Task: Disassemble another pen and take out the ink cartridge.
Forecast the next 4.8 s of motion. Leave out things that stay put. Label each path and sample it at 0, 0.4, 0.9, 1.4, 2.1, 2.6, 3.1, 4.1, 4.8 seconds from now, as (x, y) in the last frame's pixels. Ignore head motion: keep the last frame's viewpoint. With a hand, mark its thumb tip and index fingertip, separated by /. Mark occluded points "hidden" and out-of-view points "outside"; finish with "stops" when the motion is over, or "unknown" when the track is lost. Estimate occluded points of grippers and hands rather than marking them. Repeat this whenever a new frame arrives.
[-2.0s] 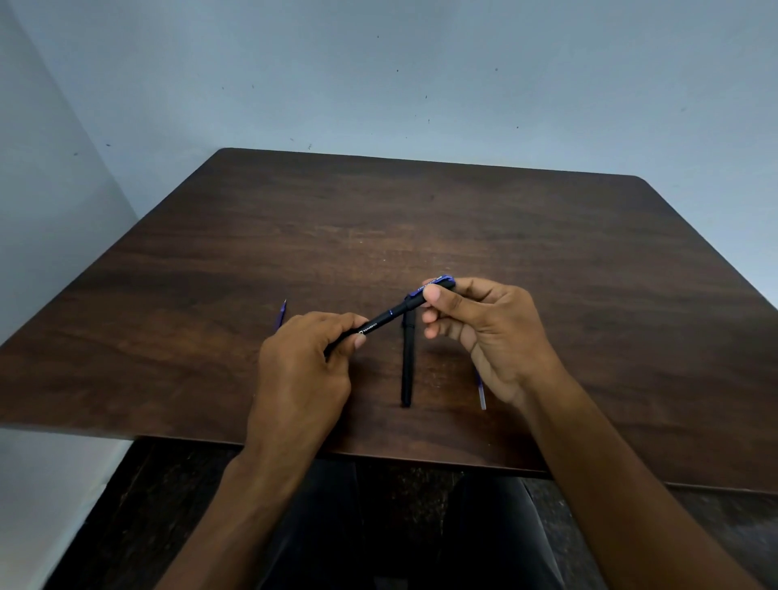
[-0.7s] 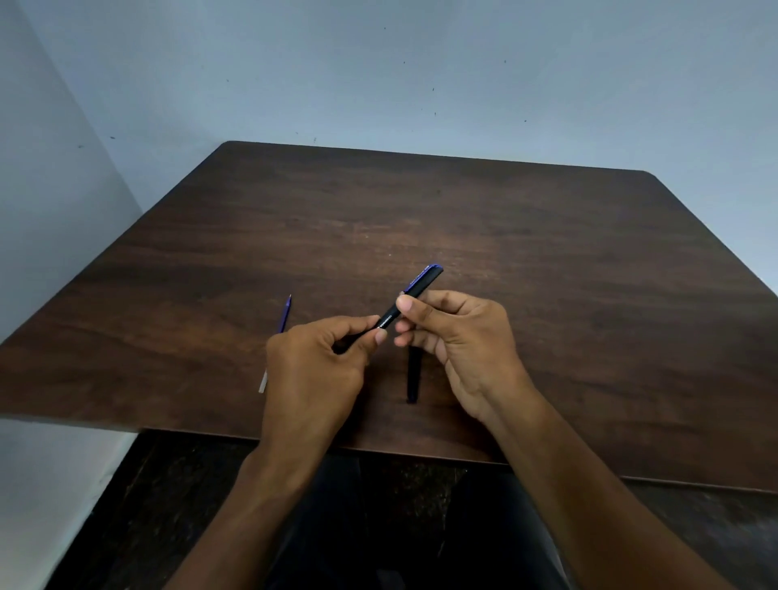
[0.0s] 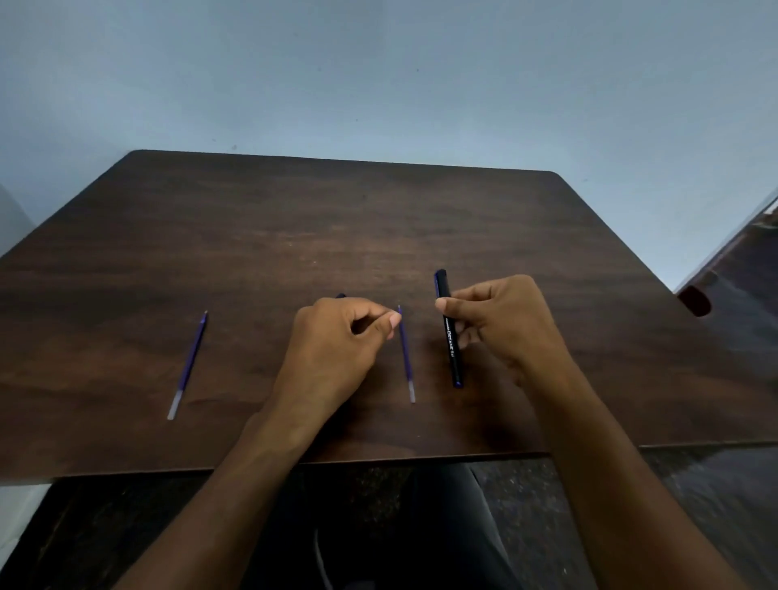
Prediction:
black capped pen: (449, 328) (489, 349) (487, 353) (482, 351) (474, 347) stops
black pen barrel: (336, 376) (336, 376) (336, 376) (336, 376) (343, 369) (341, 360) (342, 318) (364, 308) (372, 315)
black pen cap with blue clip: (340, 296) (340, 296) (340, 296) (335, 302) (328, 311) (311, 288) (288, 279) (283, 302) (293, 304)
left hand: (394, 312)/(396, 328) (430, 303)/(432, 300) (435, 307)/(435, 305) (357, 287)/(360, 281) (304, 299)/(306, 293) (304, 289)/(315, 293) (298, 271)/(309, 281) (304, 282)/(288, 297) (317, 295)/(286, 293)
right hand: (437, 302)/(443, 310) (465, 326)/(476, 327) (460, 324)/(476, 331) (408, 307)/(419, 319) (322, 334)/(353, 326) (324, 323)/(339, 340) (331, 301)/(326, 336) (357, 297)/(353, 323) (364, 303)/(359, 330)

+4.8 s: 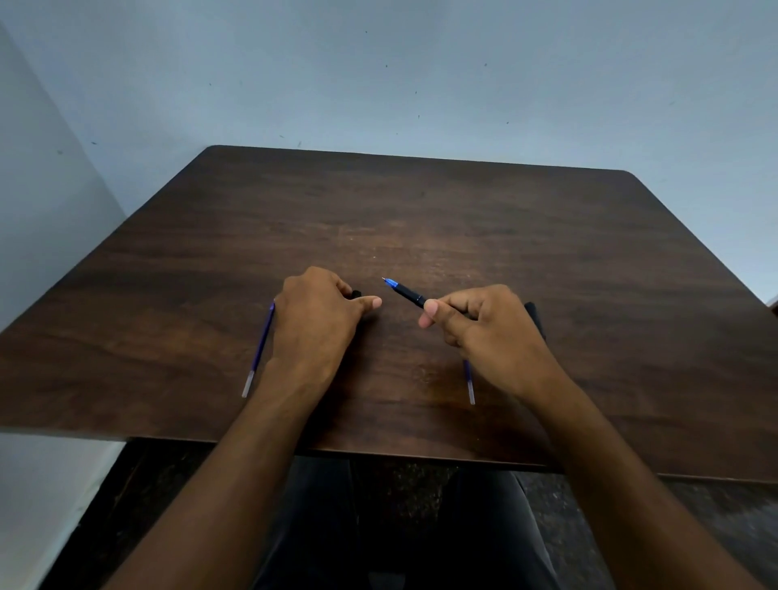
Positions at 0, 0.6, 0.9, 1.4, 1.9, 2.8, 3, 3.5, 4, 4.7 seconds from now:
black pen cap with blue clip: (355, 297) (360, 317) stops
black pen grip with blue tip: (404, 291) (399, 283) (385, 283) (382, 283) (389, 276) (382, 276) (389, 274) (387, 276) stops
left hand: (378, 289)/(348, 286) (377, 281)/(370, 270) (384, 280)/(400, 271) (393, 268)/(378, 298) (398, 277)/(403, 275) (399, 265)/(383, 291) (396, 274)/(405, 269) (398, 267)/(386, 294) (386, 284)/(393, 271) (387, 278)/(390, 277)
right hand: (428, 300)/(422, 327) (429, 295)/(416, 326) (414, 300)/(398, 330) (410, 306)/(398, 325) (415, 296)/(402, 319) (412, 298)/(398, 313) (415, 298)/(401, 312) (417, 299)/(400, 312) stops

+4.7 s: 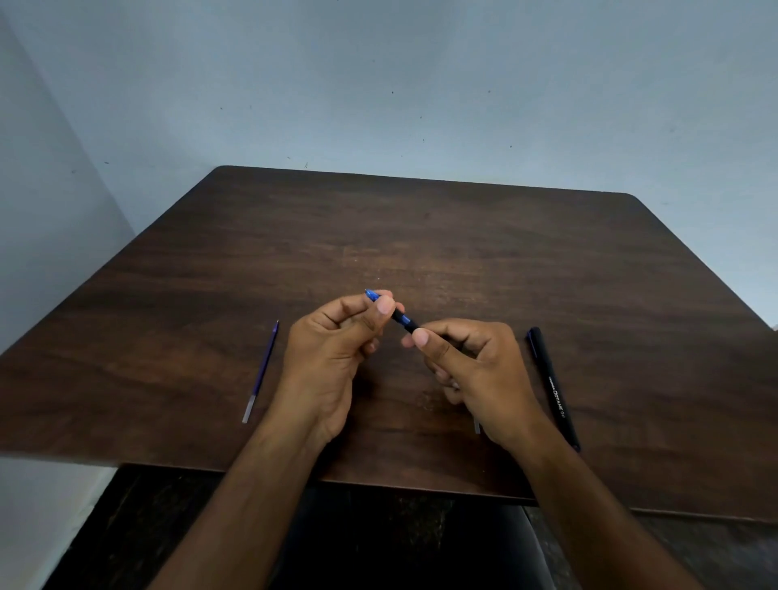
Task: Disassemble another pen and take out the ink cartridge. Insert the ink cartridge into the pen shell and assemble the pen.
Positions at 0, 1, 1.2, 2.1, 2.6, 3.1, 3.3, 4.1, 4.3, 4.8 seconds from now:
black pen grip with blue tip: (387, 307) (385, 298) (363, 284) (374, 359) (376, 368) stops
blue ink cartridge: hidden (416, 325) (414, 322) (426, 316) (423, 318) (413, 323) (406, 321) (306, 300) (272, 324) (244, 368)
left hand: (391, 304)/(394, 303) (388, 290)/(387, 295) (367, 274)/(367, 284) (392, 354)/(379, 339) (394, 341)/(382, 324) (409, 317)/(410, 315) (394, 308)/(395, 312) (288, 272)/(290, 273) (270, 283)/(271, 287) (268, 328)/(255, 335)
right hand: (422, 331)/(406, 339) (430, 327)/(419, 322) (429, 330)/(421, 324) (441, 320)/(430, 314) (438, 323)/(427, 316) (429, 330)/(421, 320) (424, 336)/(417, 324) (421, 341)/(412, 326) (421, 345)/(412, 330) (413, 347)/(407, 337)

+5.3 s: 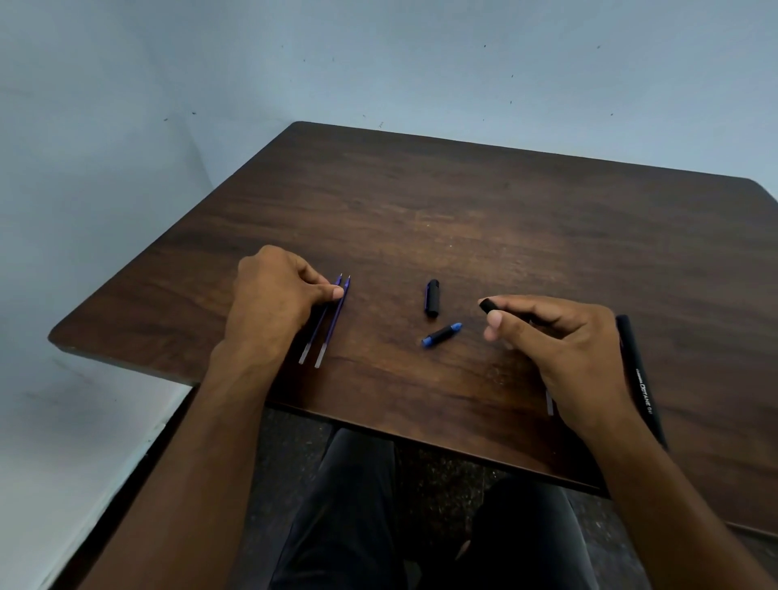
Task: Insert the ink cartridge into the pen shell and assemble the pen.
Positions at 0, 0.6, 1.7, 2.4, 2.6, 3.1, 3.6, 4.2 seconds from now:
black pen barrel: (520, 319) (505, 315) (496, 316) (490, 317) stops
blue ink cartridge: (550, 403) (550, 403) (550, 403) (569, 358) (567, 356) (633, 281) (629, 273) (575, 289)
left hand: (345, 286)/(331, 290) (429, 272)/(423, 265) (501, 321)/(503, 295) (499, 325)/(500, 298) (498, 327)/(501, 299) (497, 329)/(496, 305) (498, 330)/(499, 306) (493, 325)/(494, 303)
right hand: (496, 313)/(489, 299) (528, 288)/(523, 285) (537, 327)/(566, 347) (527, 340)/(561, 351) (518, 337)/(553, 340) (599, 278)/(598, 292) (593, 275)/(588, 286) (535, 293)/(534, 317)

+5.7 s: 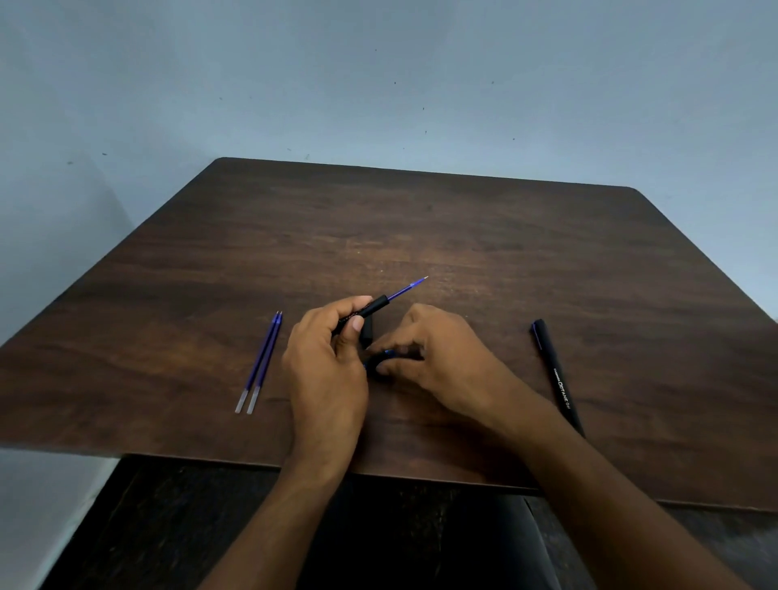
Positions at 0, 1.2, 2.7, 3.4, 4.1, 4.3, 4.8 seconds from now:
black pen barrel: (360, 314) (382, 324) (385, 327) (392, 330) (382, 325) (385, 326) (389, 328)
black pen grip with blue tip: (387, 356) (484, 306) (482, 312) (469, 316) (482, 309) (477, 310) (457, 317)
blue ink cartridge: (391, 297) (415, 317) (419, 320) (425, 321) (417, 316) (419, 318) (422, 321)
left hand: (354, 318)/(366, 297) (374, 332)/(388, 308) (377, 333)/(393, 308) (383, 335)/(402, 309) (375, 332)/(391, 306) (377, 332)/(394, 306) (381, 333)/(397, 309)
right hand: (379, 366)/(362, 349) (480, 307)/(471, 300) (476, 312)/(466, 304) (463, 317)/(454, 308) (474, 312)/(465, 300) (469, 315)/(461, 303) (455, 323)/(443, 308)

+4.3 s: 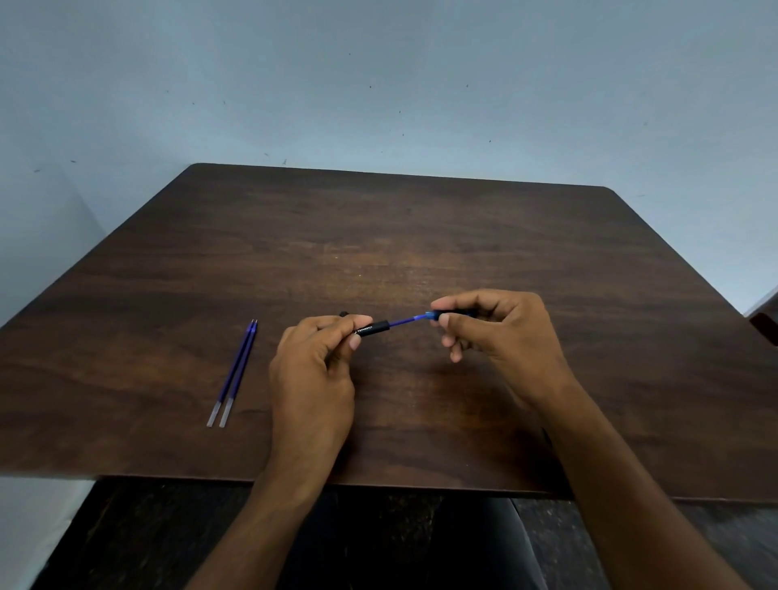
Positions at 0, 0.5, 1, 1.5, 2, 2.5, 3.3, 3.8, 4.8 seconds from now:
black pen grip with blue tip: (452, 314) (432, 321) (419, 325) (418, 328) (411, 326) (412, 329) (414, 332) stops
right hand: (444, 319)/(436, 307) (430, 327)/(418, 312) (418, 334)/(415, 300) (413, 336)/(415, 315) (416, 319)/(417, 304) (423, 302)/(430, 351) (424, 308)/(438, 352) (422, 309)/(436, 355) (423, 312)/(443, 355)

